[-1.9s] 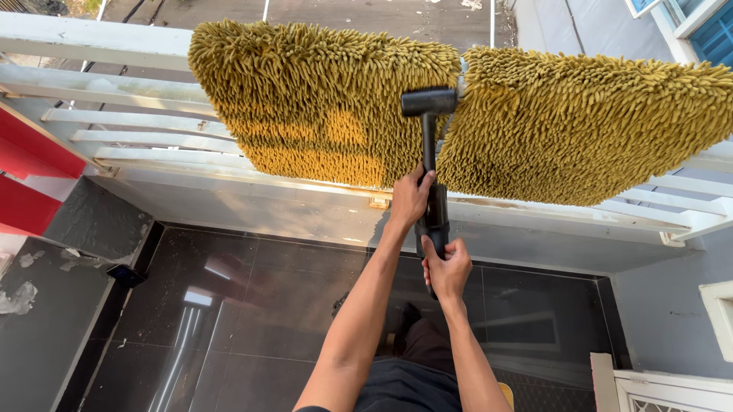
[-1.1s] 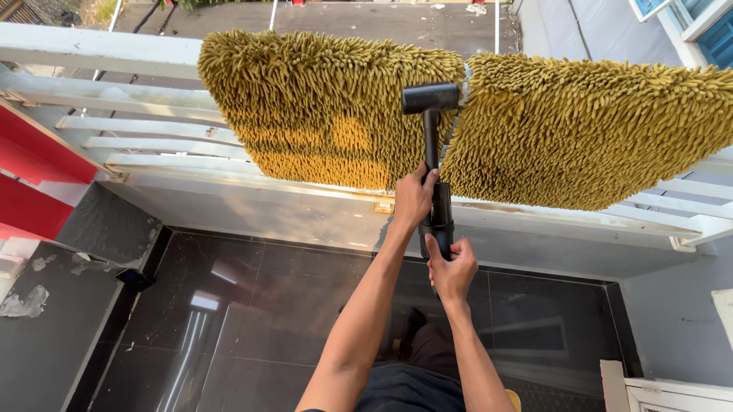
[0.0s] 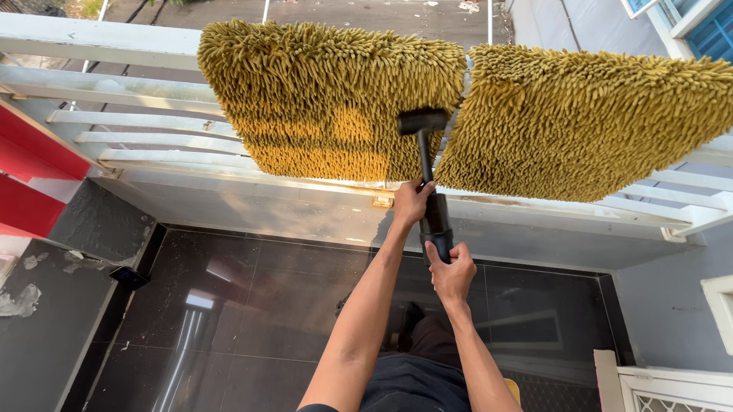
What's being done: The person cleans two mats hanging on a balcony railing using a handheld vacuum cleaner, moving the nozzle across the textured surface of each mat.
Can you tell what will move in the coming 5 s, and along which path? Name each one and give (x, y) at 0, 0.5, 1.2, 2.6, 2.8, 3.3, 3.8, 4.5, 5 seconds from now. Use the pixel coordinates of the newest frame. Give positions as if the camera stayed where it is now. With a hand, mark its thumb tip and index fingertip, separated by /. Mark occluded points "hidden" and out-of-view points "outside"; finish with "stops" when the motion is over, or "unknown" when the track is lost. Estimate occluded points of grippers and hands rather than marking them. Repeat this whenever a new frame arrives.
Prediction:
black handheld vacuum cleaner: (434, 207) (423, 187) (436, 216) (432, 190) (431, 208) (413, 186) (419, 204) (373, 164) (417, 191)
left hand: (433, 184)/(427, 191) (412, 162)/(410, 163) (429, 193)/(426, 199) (424, 165)/(421, 172) (423, 184)/(420, 190) (397, 162)/(399, 166) (408, 183)/(408, 189) (353, 146)/(367, 147) (399, 170)/(413, 172)
right hand: (426, 244)/(445, 261) (422, 228)/(443, 242) (436, 254)/(456, 268) (426, 227)/(446, 242) (428, 243)/(448, 258) (415, 225)/(437, 236) (416, 239)/(437, 246) (378, 202)/(398, 204) (417, 230)/(438, 235)

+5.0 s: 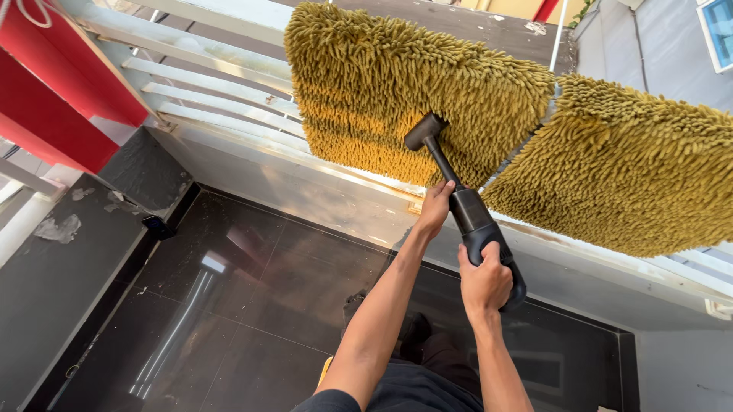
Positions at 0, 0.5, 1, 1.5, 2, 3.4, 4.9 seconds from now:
black handheld vacuum cleaner: (467, 207) (400, 158) (431, 165) (389, 133) (450, 144) (469, 154) (403, 125)
left hand: (451, 182)/(464, 187) (376, 139)/(391, 137) (413, 144)/(426, 147) (362, 117)/(378, 113) (424, 126)/(439, 128) (435, 140)/(452, 140) (369, 118)/(382, 116)
right hand: (461, 247)/(482, 257) (402, 195)/(422, 200) (428, 207)/(449, 211) (400, 173)/(418, 172) (456, 189)/(480, 189) (481, 187)/(501, 186) (420, 155)/(438, 148)

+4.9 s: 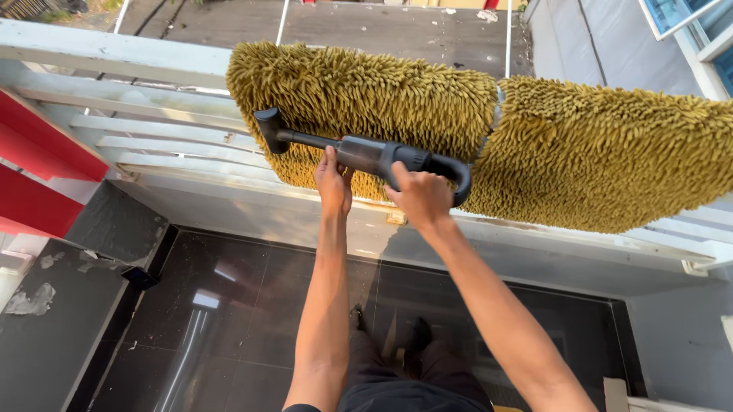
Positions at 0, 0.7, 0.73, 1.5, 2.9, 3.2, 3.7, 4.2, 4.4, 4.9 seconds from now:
black handheld vacuum cleaner: (363, 154) (434, 190) (433, 193) (369, 173) (373, 184) (426, 200) (439, 219) (344, 193) (344, 188) (413, 208)
left hand: (328, 151)/(341, 146) (405, 174)/(420, 173) (402, 176)/(417, 175) (341, 163)/(354, 167) (345, 172)/(357, 173) (400, 187)/(411, 192) (412, 202)/(423, 204) (325, 186)/(308, 180) (327, 181)/(313, 174) (396, 198)/(379, 189)
right hand: (384, 184)/(401, 174) (443, 230)/(463, 231) (441, 231)/(461, 232) (380, 208)/(397, 200) (386, 215)/(399, 207) (437, 237)/(454, 233) (451, 256)/(471, 256) (351, 228)/(364, 216) (351, 225)/(362, 217) (421, 245)/(432, 239)

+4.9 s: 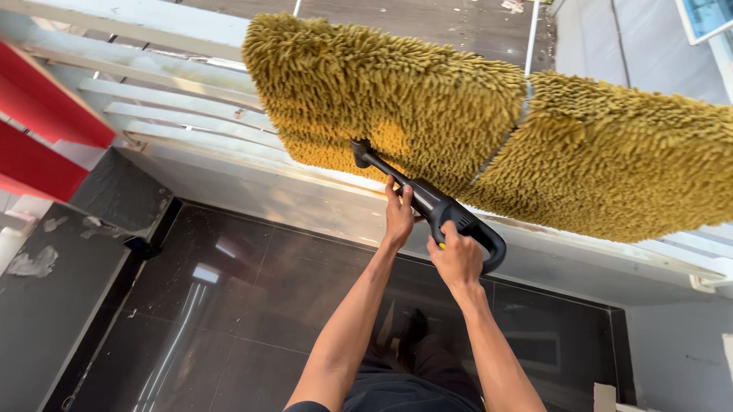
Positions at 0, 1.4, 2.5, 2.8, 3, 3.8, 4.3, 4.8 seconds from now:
black handheld vacuum cleaner: (425, 198) (361, 176) (500, 208) (514, 222) (484, 216) (348, 180) (390, 188) (459, 212)
left hand: (408, 187)/(391, 176) (339, 170)/(321, 166) (483, 197)/(464, 188) (496, 208)/(474, 199) (467, 207)/(445, 196) (333, 173)/(321, 165) (376, 180)/(364, 174) (444, 200)/(433, 194)
right hand: (430, 236)/(442, 231) (373, 209)/(387, 197) (512, 246)/(531, 243) (523, 261)/(542, 262) (497, 255)/(515, 253) (349, 215)/(360, 208) (396, 223)/(408, 214) (466, 246)/(483, 239)

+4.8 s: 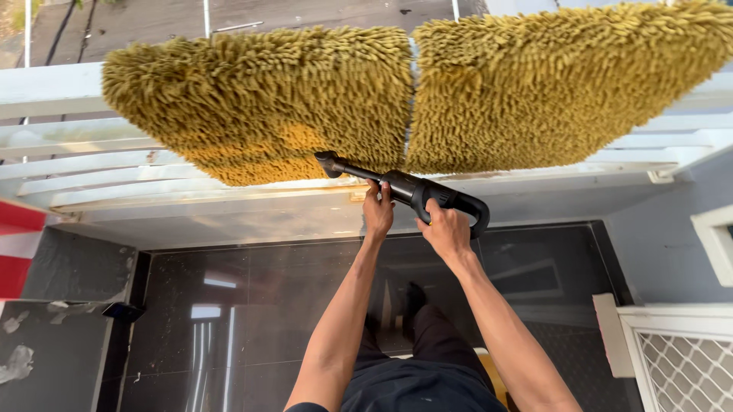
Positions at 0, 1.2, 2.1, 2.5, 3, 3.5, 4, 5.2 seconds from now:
black handheld vacuum cleaner: (402, 188) (349, 200) (321, 192) (377, 198) (450, 206) (413, 214) (313, 202) (401, 201)
left hand: (385, 180)/(376, 177) (346, 198)/(315, 194) (316, 186)/(292, 184) (373, 192)/(346, 185) (446, 201)/(415, 190) (410, 209)/(379, 201) (306, 201)/(283, 197) (399, 201)/(374, 194)
right hand: (417, 219)/(430, 208) (366, 230)/(376, 222) (331, 227)/(344, 216) (385, 232)/(399, 222) (459, 240)/(473, 235) (427, 247)/(442, 240) (323, 233)/(334, 222) (411, 235)/(424, 230)

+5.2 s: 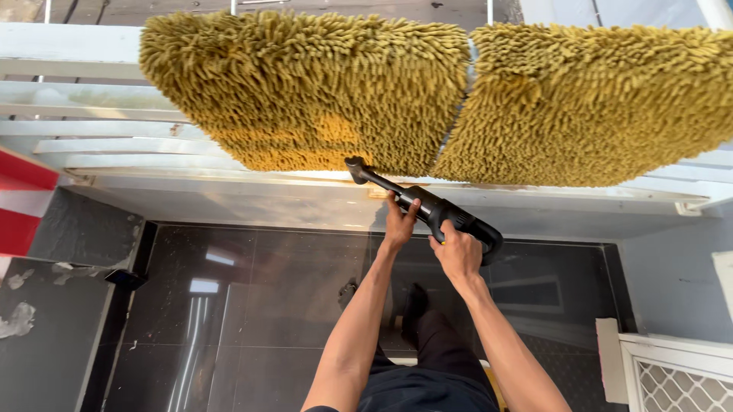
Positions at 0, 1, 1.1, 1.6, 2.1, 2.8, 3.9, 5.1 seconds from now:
black handheld vacuum cleaner: (421, 203) (368, 217) (341, 207) (350, 187) (433, 200) (437, 228) (414, 223) (421, 212)
left hand: (418, 203)/(392, 193) (364, 215)/(340, 210) (336, 203)/(314, 200) (345, 183)/(323, 176) (431, 197)/(407, 185) (413, 215)/(414, 207) (421, 213)/(406, 190) (420, 192)/(410, 184)
right hand: (430, 239)/(444, 235) (379, 249)/(392, 244) (353, 238)/(366, 232) (358, 220)/(370, 213) (444, 235)/(460, 230) (465, 262)/(484, 264) (418, 271)/(440, 278) (427, 266)/(447, 274)

